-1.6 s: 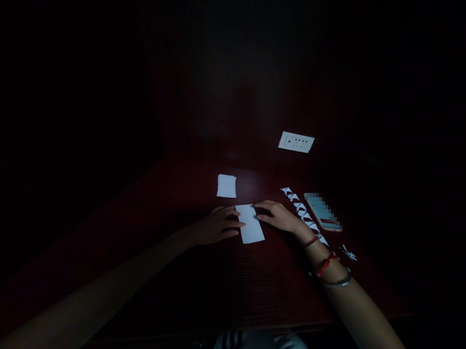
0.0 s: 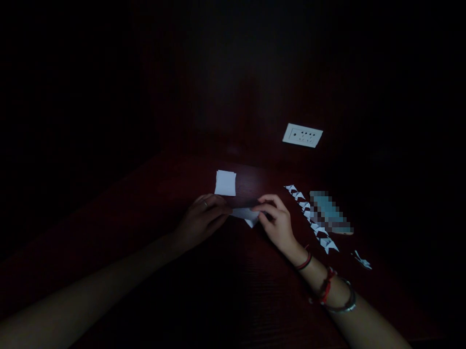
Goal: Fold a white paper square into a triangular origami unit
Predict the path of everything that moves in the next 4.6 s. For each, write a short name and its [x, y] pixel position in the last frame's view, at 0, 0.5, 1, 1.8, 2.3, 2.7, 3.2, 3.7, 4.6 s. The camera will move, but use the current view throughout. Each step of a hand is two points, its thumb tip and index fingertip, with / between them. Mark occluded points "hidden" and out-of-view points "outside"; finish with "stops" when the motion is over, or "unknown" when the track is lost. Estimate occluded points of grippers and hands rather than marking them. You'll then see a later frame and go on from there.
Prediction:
white paper sheet: [245, 212] [245, 228] [254, 237] [258, 240] [257, 246] stops
left hand: [228, 216]/[233, 213] [229, 224]/[237, 218] [232, 239]/[242, 231] [232, 237]/[242, 229] [230, 234]/[238, 225] stops
right hand: [261, 212]/[251, 212] [259, 218]/[250, 224] [250, 228]/[246, 209] [256, 221]/[247, 217] [257, 230]/[244, 232] [257, 232]/[242, 234] stops

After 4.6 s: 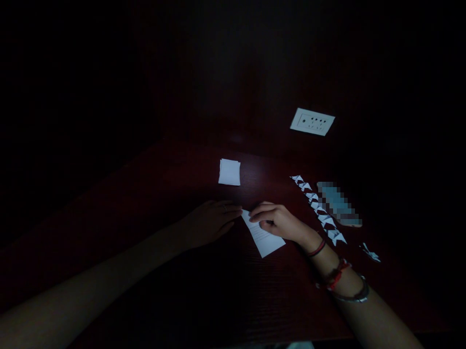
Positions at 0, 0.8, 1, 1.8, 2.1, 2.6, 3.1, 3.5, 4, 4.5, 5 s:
white paper sheet: [264, 237] [263, 236] [264, 236] [264, 237] [264, 237] [263, 235] [263, 234] [259, 238] [257, 241] [256, 244] [251, 229]
left hand: [234, 223]/[246, 213] [233, 223]/[244, 215] [233, 223]/[244, 215] [232, 223]/[244, 215] [231, 223]/[243, 215] [232, 223]/[244, 215] [230, 224]/[244, 215] [237, 221]/[239, 221] [234, 223]/[233, 217] [239, 219]/[243, 221] [230, 206]/[231, 211]
right hand: [262, 222]/[249, 225] [262, 223]/[247, 226] [261, 223]/[247, 228] [257, 218]/[244, 216] [254, 219]/[244, 213] [264, 219]/[255, 219] [279, 223]/[271, 227] [255, 222]/[252, 214] [249, 227]/[246, 221] [249, 220]/[245, 222] [263, 207]/[260, 202]

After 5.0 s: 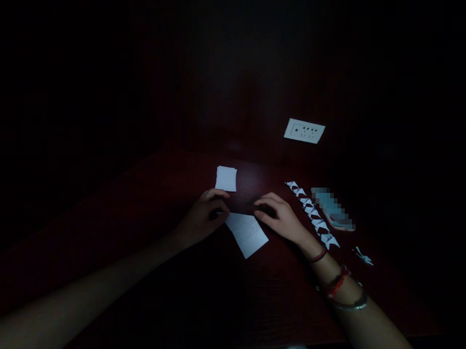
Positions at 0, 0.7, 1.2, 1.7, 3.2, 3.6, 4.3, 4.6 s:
white paper sheet: [247, 234] [254, 234] [251, 223] [249, 225] [245, 230] stops
left hand: [227, 212]/[228, 216] [234, 220]/[237, 215] [236, 243]/[244, 233] [232, 239]/[244, 234] [231, 235]/[242, 227] [232, 236]/[241, 227] [233, 230]/[244, 222] [233, 231]/[244, 222]
right hand: [258, 213]/[255, 208] [252, 217]/[250, 218] [260, 224]/[261, 214] [257, 222]/[256, 211] [265, 230]/[248, 227] stops

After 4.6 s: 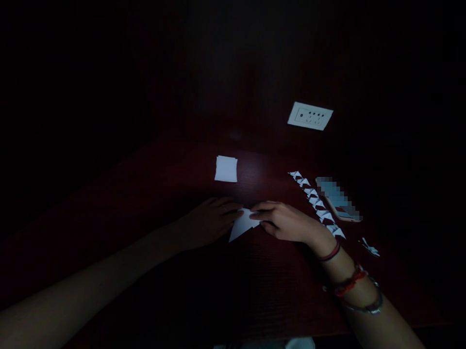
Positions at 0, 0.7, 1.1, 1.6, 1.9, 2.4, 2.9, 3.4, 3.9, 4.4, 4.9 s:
left hand: [232, 222]/[244, 213] [233, 224]/[245, 215] [234, 223]/[245, 215] [232, 223]/[246, 215] [231, 223]/[245, 215] [236, 221]/[246, 216] [238, 211]/[240, 214] [234, 210]/[234, 215] [236, 209]/[238, 212] [224, 203]/[226, 206] [232, 223]/[238, 222]
right hand: [265, 223]/[249, 220] [267, 223]/[248, 215] [269, 217]/[247, 212] [285, 218]/[263, 216] [291, 218]/[275, 222] [255, 216]/[253, 212] [251, 211]/[250, 213] [263, 213]/[261, 215] [253, 213]/[248, 216] [261, 207]/[259, 211] [260, 225]/[256, 228]

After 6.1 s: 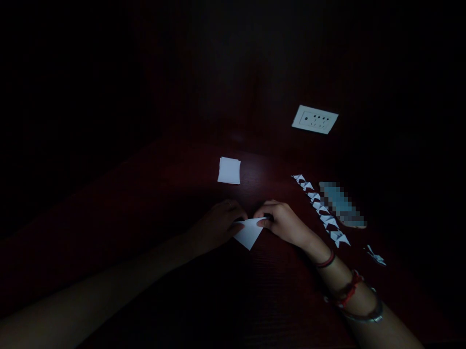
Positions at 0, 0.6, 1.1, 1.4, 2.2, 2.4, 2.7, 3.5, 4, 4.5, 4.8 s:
right hand: [260, 222]/[254, 222] [262, 217]/[257, 219] [263, 218]/[255, 222] [263, 221]/[258, 226] [263, 225]/[257, 225] [268, 225]/[260, 226] [277, 223]/[268, 228] [265, 215]/[262, 219] [261, 220]/[255, 215] [263, 214]/[261, 215] [258, 223]/[251, 219]

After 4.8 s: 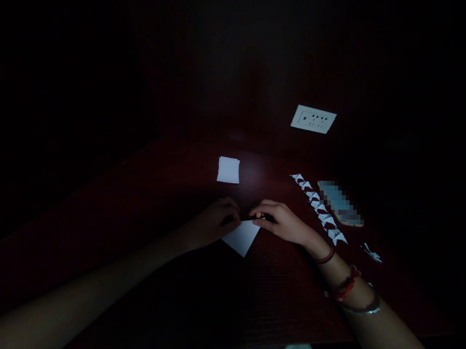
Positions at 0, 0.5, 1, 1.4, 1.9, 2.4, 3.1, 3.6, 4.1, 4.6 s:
white paper sheet: [242, 235] [239, 237] [241, 209] [245, 220] stops
left hand: [241, 220]/[240, 224] [241, 221]/[243, 225] [233, 208]/[237, 194] [230, 242]/[240, 236] [231, 227]/[242, 228] [229, 227]/[241, 226] stops
right hand: [256, 222]/[250, 218] [255, 225]/[253, 229] [265, 207]/[259, 208] [262, 225]/[262, 232] [258, 226]/[253, 221] [258, 221]/[246, 215] [256, 219]/[248, 218] [253, 227]/[244, 225] [253, 229]/[244, 227] [255, 222]/[244, 216]

